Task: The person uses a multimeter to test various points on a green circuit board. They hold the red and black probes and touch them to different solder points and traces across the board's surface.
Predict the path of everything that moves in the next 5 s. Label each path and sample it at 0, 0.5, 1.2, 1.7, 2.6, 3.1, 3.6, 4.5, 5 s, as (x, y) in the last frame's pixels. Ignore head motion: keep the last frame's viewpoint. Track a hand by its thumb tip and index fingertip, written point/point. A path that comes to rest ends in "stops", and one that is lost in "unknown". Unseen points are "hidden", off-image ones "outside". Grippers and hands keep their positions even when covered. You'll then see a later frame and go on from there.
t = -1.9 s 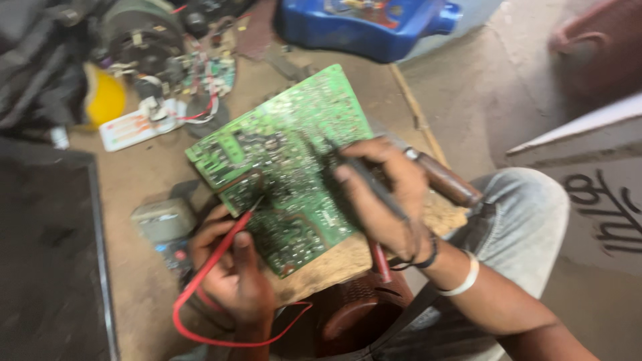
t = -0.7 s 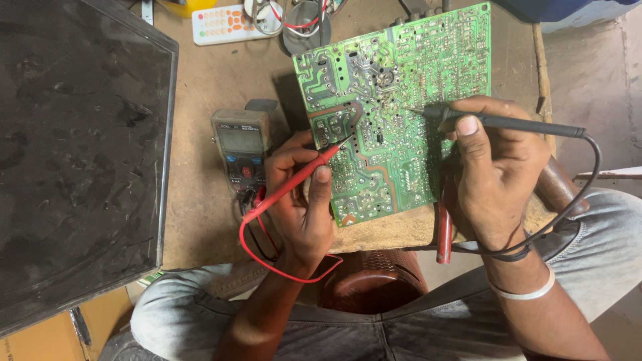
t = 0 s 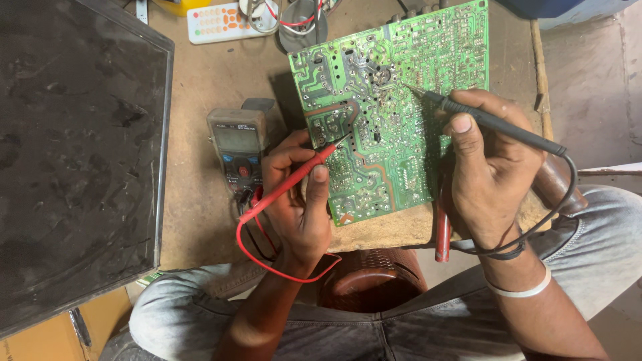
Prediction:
black multimeter probe: (492, 121) (490, 125) (490, 124) (493, 122) (489, 126) (482, 129) (469, 129) (456, 138) (455, 133)
right hand: (454, 117)/(459, 103) (453, 119)/(458, 103) (454, 118)/(460, 101) (455, 117)/(458, 105) (450, 121)/(452, 108) (447, 123)/(456, 101) (443, 126)/(451, 103) (433, 129)/(442, 109) (430, 126)/(440, 103)

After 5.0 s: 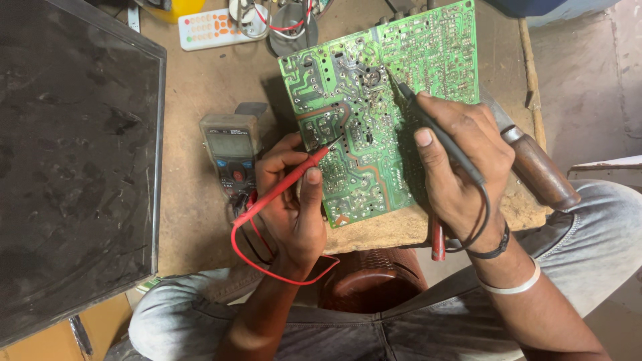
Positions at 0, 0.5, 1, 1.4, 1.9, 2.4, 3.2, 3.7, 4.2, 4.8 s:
green circuit board: (385, 111) (384, 111) (385, 113) (384, 113) (384, 113) (384, 114) (385, 114) (385, 117) (382, 126) (388, 129)
black multimeter probe: (440, 133) (438, 135) (438, 135) (436, 132) (436, 132) (435, 139) (424, 167) (436, 180) (442, 185) (443, 188)
left hand: (315, 174)/(300, 156) (313, 175)/(298, 157) (315, 174)/(300, 157) (314, 175)/(299, 157) (313, 175)/(299, 158) (314, 174)/(300, 157) (316, 175)/(301, 158) (321, 176)/(305, 164) stops
right hand: (415, 128)/(425, 105) (419, 132)/(425, 107) (413, 130)/(422, 107) (413, 131)/(421, 104) (409, 132)/(419, 103) (410, 137)/(421, 110) (398, 156)/(403, 139) (410, 167)/(418, 144) (417, 176)/(428, 150) (418, 179)/(426, 152)

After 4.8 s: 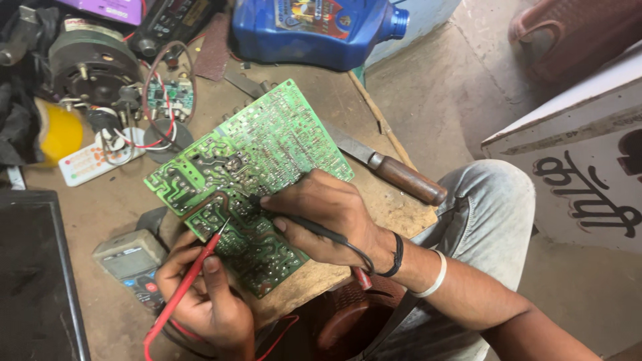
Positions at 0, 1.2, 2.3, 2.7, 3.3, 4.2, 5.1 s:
green circuit board: (256, 187) (257, 188) (259, 188) (247, 185) (236, 190) (225, 192) (231, 186)
black multimeter probe: (301, 221) (297, 222) (304, 219) (286, 218) (278, 224) (279, 232) (306, 220)
left hand: (212, 257)/(197, 252) (213, 258)/(198, 253) (216, 260)/(201, 251) (208, 261)/(195, 250) (203, 261)/(192, 252) (198, 263)/(190, 254) (203, 262)/(188, 253)
right hand: (281, 222)/(269, 201) (281, 221)/(270, 203) (279, 218)/(273, 205) (263, 218)/(260, 204) (256, 225)/(253, 211) (257, 230)/(255, 218) (263, 209)/(273, 188)

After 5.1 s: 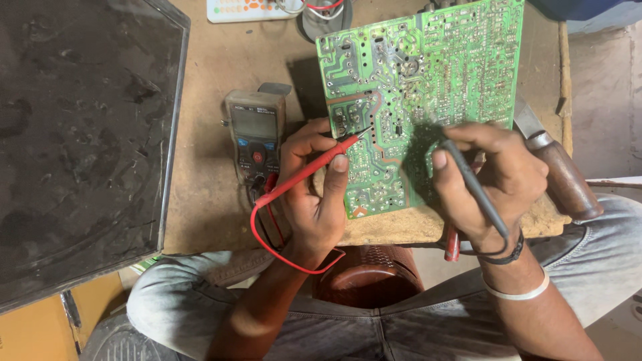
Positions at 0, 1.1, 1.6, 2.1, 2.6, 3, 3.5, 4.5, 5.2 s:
green circuit board: (421, 104) (416, 104) (418, 106) (412, 114) (414, 117) (419, 119) stops
black multimeter probe: (473, 186) (464, 213) (476, 218) (468, 231) (466, 230) (464, 231) (466, 234) (467, 232) (465, 227)
right hand: (439, 148)/(454, 132) (425, 191)/(418, 182) (426, 193)/(421, 186) (449, 209)/(436, 202) (448, 210)/(435, 202) (448, 216)/(436, 206) (449, 214)/(437, 208) (444, 210)/(435, 205) (439, 199)/(432, 195)

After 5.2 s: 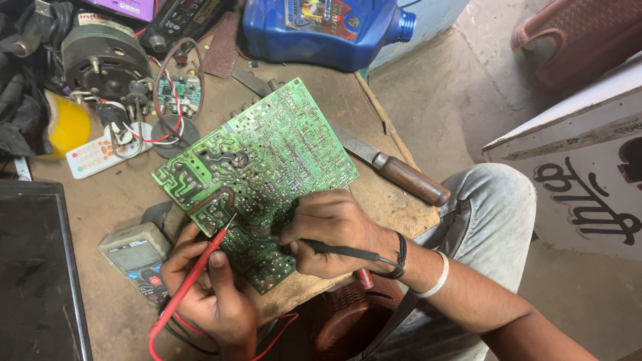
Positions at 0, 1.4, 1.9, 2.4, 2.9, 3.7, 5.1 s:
green circuit board: (260, 183) (251, 178) (247, 168) (239, 167) stops
black multimeter probe: (331, 249) (324, 242) (313, 244) (312, 233) (331, 236) (302, 251) (323, 199)
left hand: (218, 251)/(202, 245) (214, 250)/(203, 240) (215, 249)/(205, 240) (214, 255)/(207, 249) (221, 260)/(213, 257) stops
right hand: (300, 238)/(290, 240) (282, 236)/(286, 238) (271, 236)/(273, 234) (268, 227)/(270, 224) (291, 227)/(289, 231) (266, 257)/(261, 251) (285, 196)/(291, 178)

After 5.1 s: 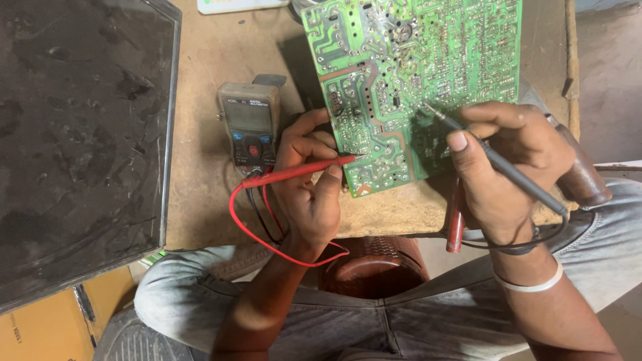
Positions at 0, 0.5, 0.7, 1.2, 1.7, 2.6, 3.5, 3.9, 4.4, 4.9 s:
green circuit board: (417, 76) (421, 76) (421, 77) (421, 78) (421, 78) (421, 80) (427, 86) (428, 86) (433, 79) (428, 77)
black multimeter probe: (498, 162) (499, 187) (493, 190) (490, 195) (485, 206) (488, 212) (483, 218) (486, 215) (496, 215) (501, 200)
right hand: (454, 136)/(469, 120) (444, 159)/(448, 166) (437, 162)/(443, 170) (434, 163)/(443, 174) (433, 172)/(443, 181) (451, 185)/(449, 187) (453, 190)/(447, 188) (452, 189)/(445, 187) (452, 186)/(451, 185) (451, 165)/(446, 167)

